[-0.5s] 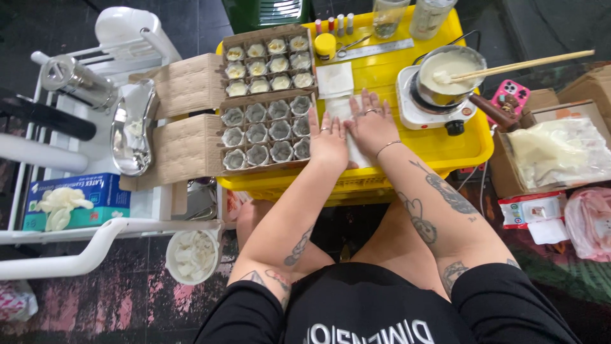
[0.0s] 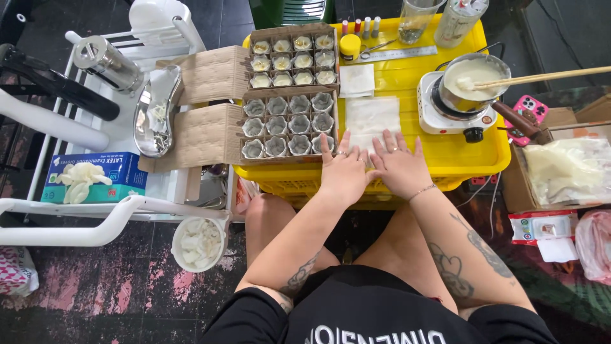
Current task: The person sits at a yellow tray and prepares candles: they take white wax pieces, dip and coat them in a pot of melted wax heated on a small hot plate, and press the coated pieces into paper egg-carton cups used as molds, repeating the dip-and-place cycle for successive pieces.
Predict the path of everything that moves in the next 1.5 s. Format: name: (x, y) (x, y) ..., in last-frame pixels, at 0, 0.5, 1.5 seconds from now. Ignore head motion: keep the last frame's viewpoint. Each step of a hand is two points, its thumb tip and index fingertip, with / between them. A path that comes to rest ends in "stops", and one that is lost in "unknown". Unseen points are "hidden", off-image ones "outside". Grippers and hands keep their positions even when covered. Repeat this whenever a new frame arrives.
left hand: (376, 171)/(361, 148) (367, 180)/(364, 152) (358, 185)/(361, 156)
right hand: (373, 158)/(375, 137) (387, 158)/(390, 137) (378, 151)/(378, 131)

